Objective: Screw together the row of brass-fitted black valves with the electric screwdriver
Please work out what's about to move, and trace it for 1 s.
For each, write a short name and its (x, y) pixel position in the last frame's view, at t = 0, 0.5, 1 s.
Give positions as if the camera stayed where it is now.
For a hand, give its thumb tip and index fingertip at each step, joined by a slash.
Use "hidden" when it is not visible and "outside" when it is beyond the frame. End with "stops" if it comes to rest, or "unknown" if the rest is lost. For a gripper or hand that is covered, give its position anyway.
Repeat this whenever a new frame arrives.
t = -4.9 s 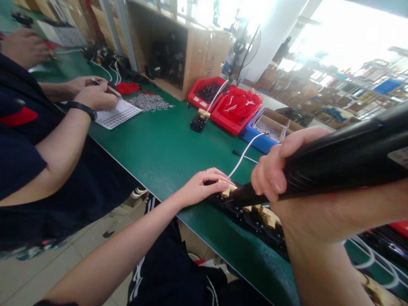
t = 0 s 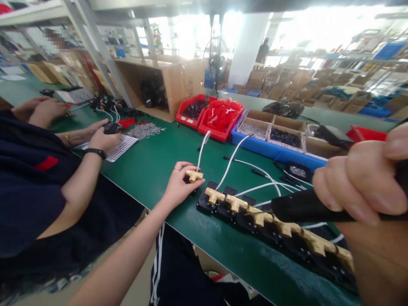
black electric screwdriver: hidden (247, 163) (201, 159)
black valve with brass fitting and white cable: (194, 178) (192, 197) (194, 200)
left hand: (202, 180)/(198, 170) (191, 192)/(194, 181) (197, 191)/(201, 188)

